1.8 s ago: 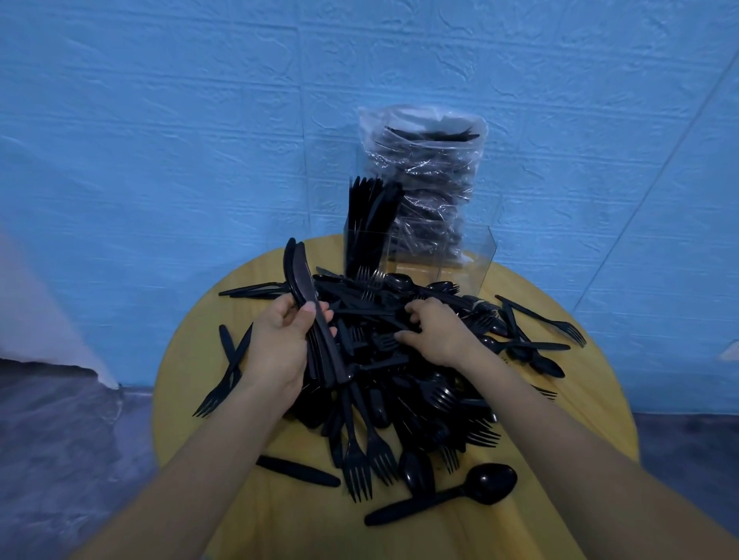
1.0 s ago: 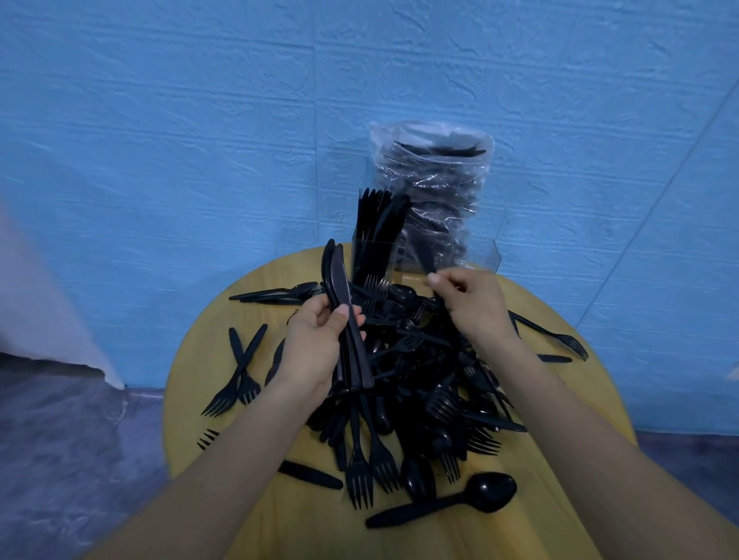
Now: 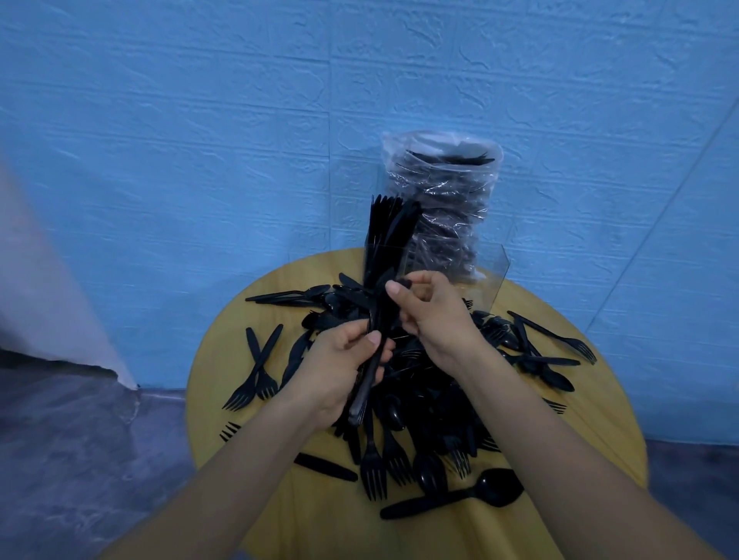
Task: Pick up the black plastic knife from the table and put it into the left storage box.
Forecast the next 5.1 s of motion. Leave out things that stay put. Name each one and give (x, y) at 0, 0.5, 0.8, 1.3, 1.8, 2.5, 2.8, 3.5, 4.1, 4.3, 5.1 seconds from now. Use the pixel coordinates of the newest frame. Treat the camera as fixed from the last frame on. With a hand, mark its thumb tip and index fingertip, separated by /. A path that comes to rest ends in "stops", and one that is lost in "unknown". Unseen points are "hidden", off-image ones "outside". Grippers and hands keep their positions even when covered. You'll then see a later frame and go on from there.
bunch of black plastic knives: (375, 341) (395, 333) (328, 308) (334, 304) (342, 298) (368, 302) (367, 309) (366, 303) (321, 286) (323, 287) (359, 262)
black plastic knife: hidden hidden hidden hidden (436, 298) (378, 298) hidden hidden hidden hidden hidden
left hand: (377, 330)/(395, 323) (390, 345)/(392, 337) (329, 319)/(341, 319) (333, 315)/(341, 322) (343, 307)/(355, 305) (367, 307)/(379, 313) (366, 314)/(380, 322) (363, 320)/(365, 319) (321, 293)/(333, 299) (323, 296)/(335, 302) (359, 272)/(371, 276)
right hand: (387, 284)/(401, 276) (396, 279)/(402, 297) (411, 312)/(408, 312) (403, 341)/(409, 331) (437, 301)/(442, 301) (375, 303)/(379, 309) (374, 306)/(370, 311) (361, 286)/(369, 291) (358, 298)/(375, 281) (373, 306)/(381, 298) (438, 230)/(438, 237)

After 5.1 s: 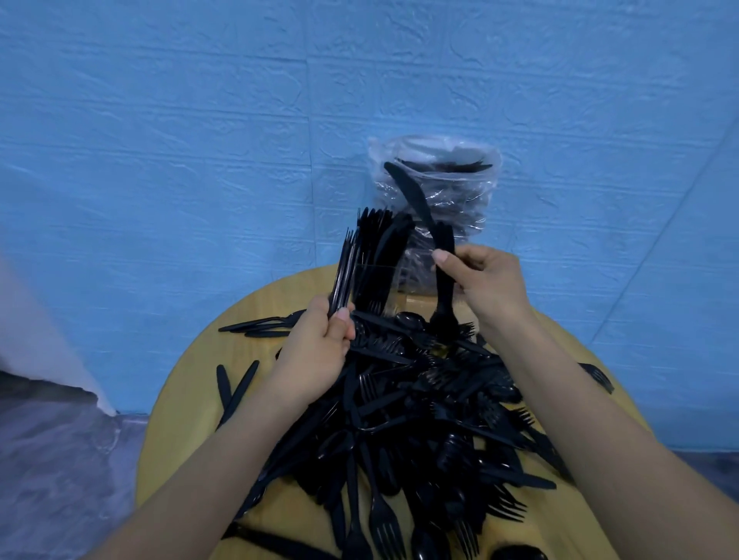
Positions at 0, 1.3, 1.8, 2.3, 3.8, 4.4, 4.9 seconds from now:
bunch of black plastic knives: (342, 291) (371, 322) (361, 329) (343, 304) (402, 199) (383, 240) (378, 253)
black plastic knife: (425, 217) (443, 295) (406, 347) hidden hidden hidden hidden
left hand: (342, 303)/(357, 308) (376, 340)/(392, 341) (367, 337)/(384, 341) (347, 307)/(358, 311) (364, 231)/(362, 213) (359, 266)/(358, 263) (356, 263)/(358, 259)
right hand: (432, 250)/(433, 259) (445, 332)/(440, 348) (423, 352)/(398, 357) (349, 366)/(334, 324) (421, 176)/(428, 182) (387, 209)/(391, 202) (376, 205)/(386, 214)

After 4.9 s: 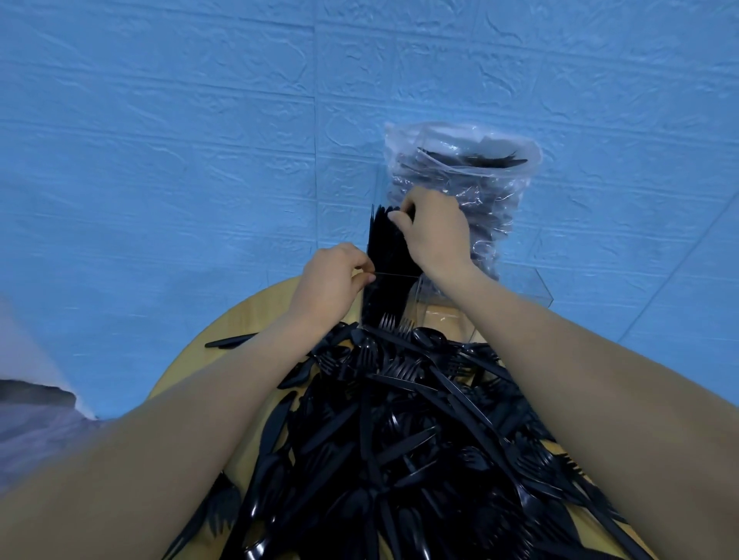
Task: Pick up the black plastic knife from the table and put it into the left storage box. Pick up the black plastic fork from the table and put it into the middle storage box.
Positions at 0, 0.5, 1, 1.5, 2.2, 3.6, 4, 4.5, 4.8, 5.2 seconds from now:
black plastic knife: (269, 442) (269, 442) (269, 442) (269, 442) (269, 442) hidden hidden (248, 439) (216, 409) (192, 395)
pile of black plastic cutlery: (410, 439) (410, 439) (428, 426) (433, 415) (434, 423) (432, 414) (430, 414) (433, 416) stops
left hand: (369, 270)/(371, 266) (364, 294)/(363, 264) (247, 440)/(241, 421) (243, 462)/(231, 421) (238, 465)/(237, 445) (307, 447)/(290, 448) (304, 452)/(286, 456) (242, 450)/(239, 463) (206, 432)/(197, 452) (175, 432)/(193, 435)
right hand: (395, 203)/(406, 214) (417, 229)/(423, 209) (331, 470)/(354, 394) (365, 461)/(346, 403) (266, 484)/(255, 431) (401, 466)/(391, 443) (407, 462)/(394, 444) (418, 451)/(406, 437) (363, 470)/(354, 424) (340, 475)/(327, 429)

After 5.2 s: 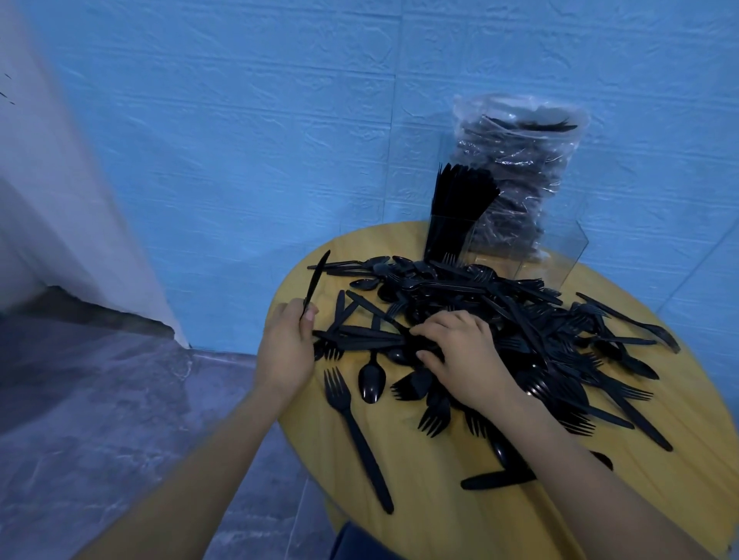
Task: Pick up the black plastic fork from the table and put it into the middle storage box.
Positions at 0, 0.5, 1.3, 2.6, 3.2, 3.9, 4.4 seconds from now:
black plastic knife: (312, 289) (322, 265) (345, 274) (349, 278) (379, 330) (469, 335) (467, 345)
pile of black plastic cutlery: (479, 341) (478, 339) (476, 342) (466, 346) (479, 356) (492, 354) (488, 356)
left hand: (306, 306)/(313, 314) (322, 287)/(335, 292) (340, 295)/(347, 301) (342, 296)/(352, 302) (373, 344)/(382, 345) (463, 358)/(464, 346) (465, 364)/(468, 362)
right hand: (414, 343)/(404, 316) (423, 288)/(423, 275) (463, 289)/(467, 275) (506, 297)/(493, 293) (526, 383)/(516, 362) (560, 404)/(536, 381) (565, 404)/(540, 383)

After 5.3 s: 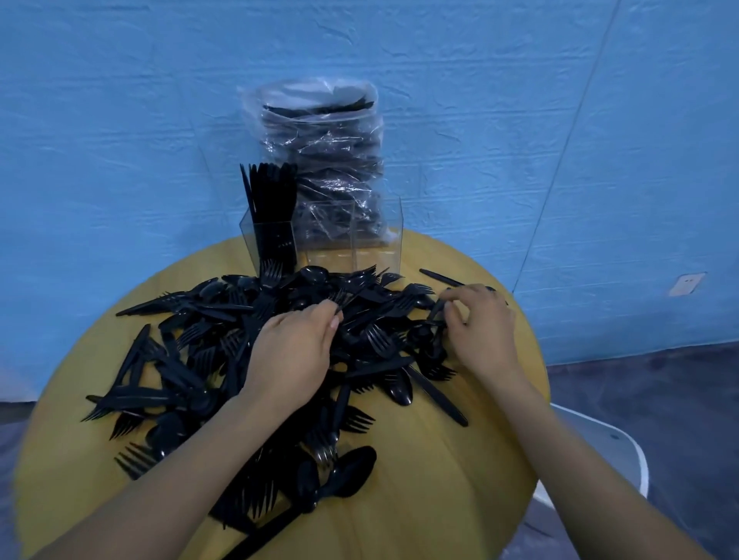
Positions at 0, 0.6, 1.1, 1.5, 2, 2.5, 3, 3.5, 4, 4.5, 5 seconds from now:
black plastic knife: (343, 303) (346, 274) (309, 269) (289, 257) (256, 255) (259, 258) (277, 230) (294, 143) (270, 208) hidden hidden
black plastic fork: (455, 283) (455, 283) (455, 283) (455, 283) (455, 283) (455, 283) (455, 283) (455, 283) (455, 283) (455, 283) (465, 303)
left hand: (333, 314)/(335, 329) (326, 295)/(330, 299) (291, 288)/(300, 288) (277, 275)/(289, 278) (243, 272)/(257, 280) (246, 280)/(259, 290) (266, 250)/(283, 261) (246, 211)/(251, 200) (247, 242)/(255, 215) (348, 253)/(359, 239) (398, 313)/(386, 282)
right hand: (450, 300)/(440, 296) (398, 297)/(395, 276) (342, 312)/(330, 303) (366, 272)/(356, 265) (320, 291)/(335, 284) (306, 313)/(299, 304) (302, 223)/(296, 220) (323, 100)/(317, 106) (271, 177)/(277, 178) (464, 274)/(461, 262) (481, 306)/(465, 295)

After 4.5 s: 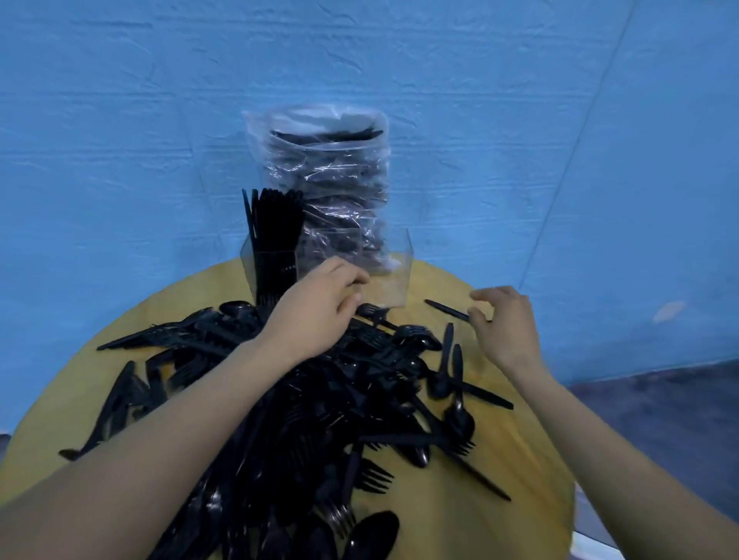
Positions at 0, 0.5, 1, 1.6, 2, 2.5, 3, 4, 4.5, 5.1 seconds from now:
black plastic fork: (464, 316) (476, 339) (479, 338) (469, 335) (472, 331) (454, 294) (400, 251) (354, 280) (346, 272) (358, 304)
bunch of black plastic forks: hidden hidden (382, 326) (396, 327) (387, 318) (356, 281) (355, 247) (329, 257) (340, 270) (355, 304)
left hand: (360, 289)/(370, 273) (407, 350)/(393, 315) (400, 343)/(387, 345) (418, 342)/(399, 336) (412, 329)/(404, 324) (366, 246)/(370, 247) (366, 209)/(376, 221) (353, 219)/(364, 248) (342, 197)/(372, 268) (355, 296)/(375, 310)
right hand: (474, 309)/(470, 295) (493, 343)/(474, 330) (491, 342)/(488, 349) (482, 341)/(482, 347) (485, 341)/(485, 348) (477, 292)/(473, 293) (411, 199)/(415, 201) (360, 229)/(371, 225) (350, 234)/(366, 232) (365, 258)/(372, 255)

